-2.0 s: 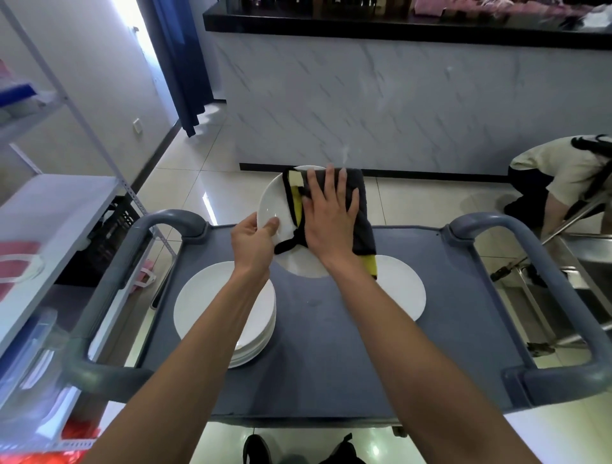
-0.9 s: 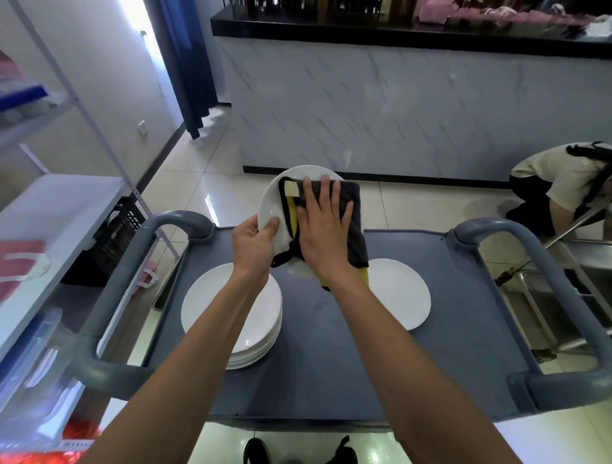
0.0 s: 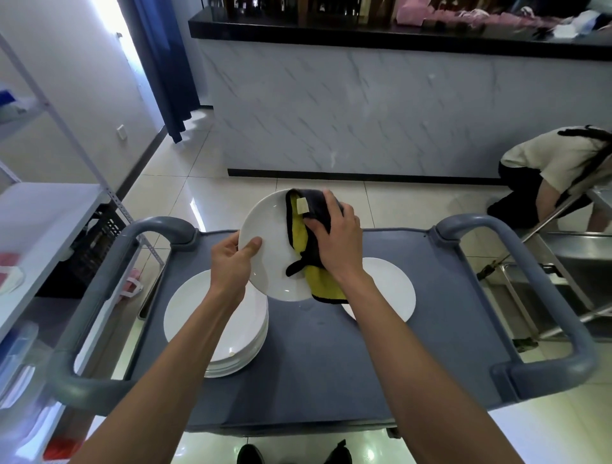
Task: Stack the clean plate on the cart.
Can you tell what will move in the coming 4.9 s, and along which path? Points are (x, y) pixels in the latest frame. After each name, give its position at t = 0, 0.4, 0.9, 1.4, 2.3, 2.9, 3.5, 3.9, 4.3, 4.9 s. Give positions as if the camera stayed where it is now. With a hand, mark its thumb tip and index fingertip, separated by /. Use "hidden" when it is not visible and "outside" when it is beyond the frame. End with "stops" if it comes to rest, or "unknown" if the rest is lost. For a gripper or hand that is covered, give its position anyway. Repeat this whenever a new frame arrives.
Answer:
white plate: (292, 245) (291, 244) (301, 240) (322, 246) (350, 241) (329, 223) (354, 235) (355, 235) (358, 238) (356, 251)
gray and yellow cloth: (318, 244) (326, 246) (335, 249) (354, 254) (387, 274) (386, 269) (366, 247) (357, 248) (374, 226) (356, 229)
left hand: (258, 239)/(258, 233) (259, 233)/(261, 227) (268, 232)/(272, 231) (275, 232)/(292, 263) (308, 236)/(314, 239) (291, 225)/(294, 220) (328, 232)/(325, 223) (327, 232)/(328, 222) (336, 233)/(334, 221) (335, 243)/(336, 230)
right hand: (310, 216)/(326, 190) (320, 218)/(331, 210) (342, 230)/(344, 216) (367, 243)/(364, 230) (401, 256)/(386, 246) (395, 250)/(381, 228) (366, 224)/(379, 217) (367, 243)/(373, 216) (382, 210)/(387, 186) (362, 206)/(357, 186)

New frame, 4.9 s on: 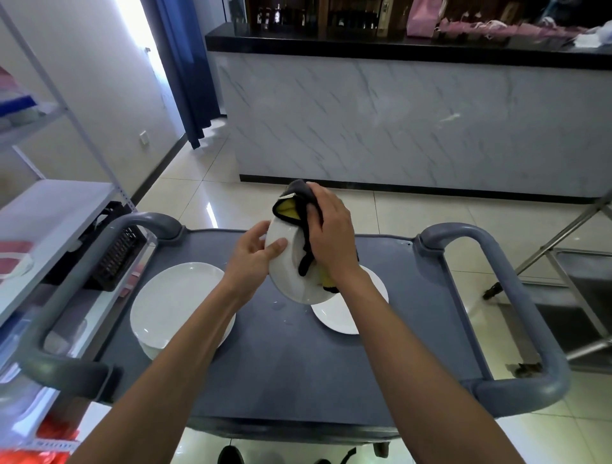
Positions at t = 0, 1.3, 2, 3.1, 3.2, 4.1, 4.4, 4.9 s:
white plate: (306, 249) (290, 203) (300, 243) (296, 224) (297, 226) (326, 233) (347, 251) (355, 268)
gray and yellow cloth: (309, 228) (300, 233) (305, 223) (326, 220) (326, 228) (358, 263) (385, 271) (414, 302)
left hand: (285, 240)/(288, 227) (258, 219)/(254, 207) (277, 233)/(278, 217) (264, 225)/(265, 213) (264, 226)/(266, 216) (304, 234)/(305, 223) (329, 250)/(335, 245) (334, 280)/(349, 277)
right hand: (315, 204)/(312, 185) (309, 226)/(310, 205) (298, 193)/(290, 180) (336, 196)/(331, 181) (338, 205)/(334, 188) (370, 249)/(368, 229) (399, 254)/(399, 236) (431, 288)/(434, 271)

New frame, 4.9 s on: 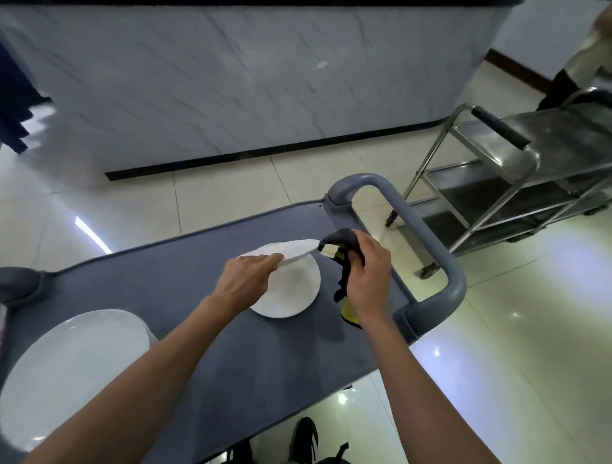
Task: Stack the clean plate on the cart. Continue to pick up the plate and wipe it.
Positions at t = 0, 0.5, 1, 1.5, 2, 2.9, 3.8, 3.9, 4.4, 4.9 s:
white plate: (279, 253) (277, 262) (276, 272) (277, 277) stops
gray and yellow cloth: (344, 268) (343, 279) (337, 287) (334, 290) (329, 290) (272, 280) (130, 337) (125, 341) (121, 351) (117, 354)
left hand: (262, 273)/(276, 264) (257, 291)/(276, 285) (244, 331)/(270, 304) (245, 342)/(270, 312) (260, 326)/(280, 305) (225, 304)/(227, 290) (42, 390)/outside (42, 391)/outside (50, 391)/(4, 393) (49, 391)/(12, 406)
right hand: (355, 250)/(353, 233) (351, 263)/(352, 246) (346, 271)/(348, 254) (342, 276)/(343, 260) (336, 276)/(337, 259) (277, 264)/(268, 249) (132, 317)/(108, 306) (129, 322)/(103, 311) (125, 331)/(99, 319) (119, 336)/(96, 322)

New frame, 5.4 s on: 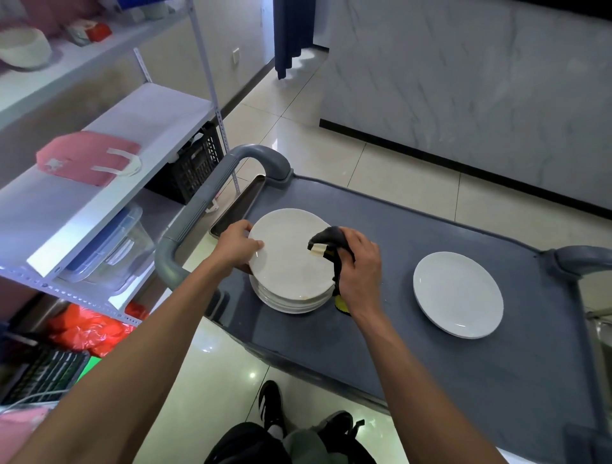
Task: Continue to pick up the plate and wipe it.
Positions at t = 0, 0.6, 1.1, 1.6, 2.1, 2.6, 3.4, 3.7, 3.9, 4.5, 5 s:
white plate: (292, 254) (324, 226) (395, 234) (431, 219) (438, 211) (440, 203) (430, 217) (432, 225) (431, 219) (419, 178) (415, 167)
gray and yellow cloth: (336, 261) (351, 232) (391, 236) (425, 237) (463, 212) (434, 226) (448, 208) (424, 196) (421, 191) (435, 201) (401, 204)
left hand: (260, 242)/(256, 236) (293, 215)/(296, 203) (354, 216)/(363, 206) (391, 214)/(401, 199) (396, 206)/(398, 188) (398, 206)/(402, 194) (389, 203)/(397, 188) (394, 205)/(398, 195) (392, 202)/(400, 190) (376, 187)/(394, 172) (372, 181)/(380, 167)
right hand: (344, 250)/(338, 231) (361, 216)/(359, 190) (393, 217)/(399, 203) (429, 244)/(440, 218) (476, 218)/(483, 192) (442, 235)/(453, 212) (454, 197)/(457, 172) (424, 185)/(422, 163) (425, 180)/(424, 157) (449, 200)/(457, 178) (413, 210)/(419, 187)

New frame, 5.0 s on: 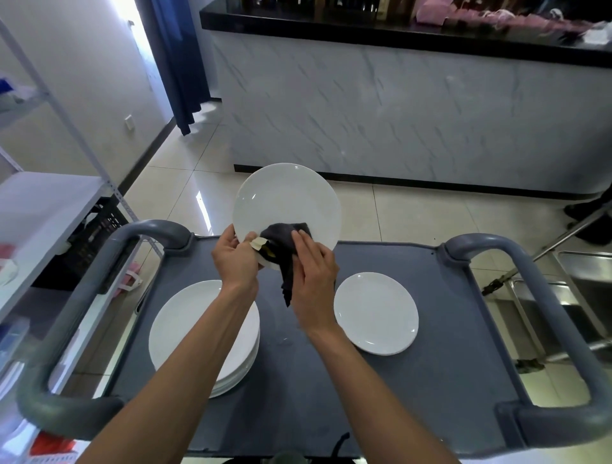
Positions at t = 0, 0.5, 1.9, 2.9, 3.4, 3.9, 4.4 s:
white plate: (287, 216) (292, 239) (292, 216) (293, 217) (301, 233) (298, 235) (295, 213)
gray and yellow cloth: (286, 253) (324, 225) (310, 238) (319, 243) (329, 248) (328, 228) (299, 252)
left hand: (255, 236)/(256, 223) (253, 240)/(254, 224) (257, 235)/(257, 222) (265, 245)/(253, 224) (262, 218)/(268, 224) (264, 232)/(268, 228) (270, 230)/(269, 223)
right hand: (298, 255)/(298, 232) (331, 218)/(328, 197) (315, 243)/(325, 220) (324, 234)/(335, 214) (336, 241)/(338, 220) (333, 230)/(341, 208) (308, 252)/(316, 235)

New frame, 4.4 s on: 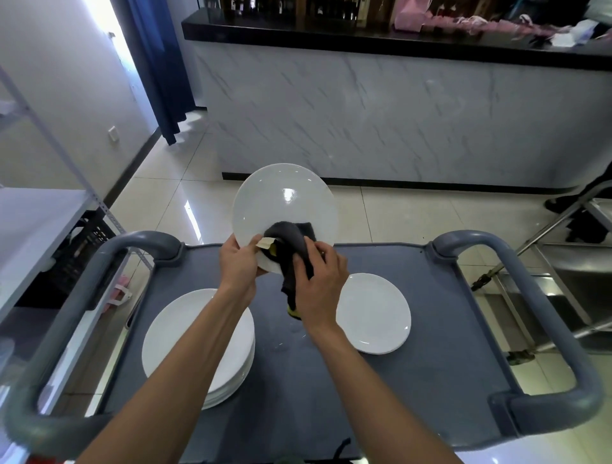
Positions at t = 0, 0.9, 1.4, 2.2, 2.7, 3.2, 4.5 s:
white plate: (285, 218) (307, 254) (292, 234) (289, 236) (278, 235) (276, 232) (288, 224)
gray and yellow cloth: (291, 256) (296, 222) (325, 229) (326, 238) (319, 263) (310, 272) (318, 266)
left hand: (260, 236)/(259, 229) (275, 246)/(276, 245) (259, 235)/(262, 233) (254, 230)/(262, 222) (242, 235)/(250, 226) (241, 229)/(253, 222) (256, 232)/(259, 224)
right hand: (299, 256)/(307, 239) (297, 213)/(295, 197) (333, 214)/(341, 202) (346, 211)/(343, 209) (330, 231)/(325, 234) (319, 238)/(312, 252) (326, 237)/(321, 240)

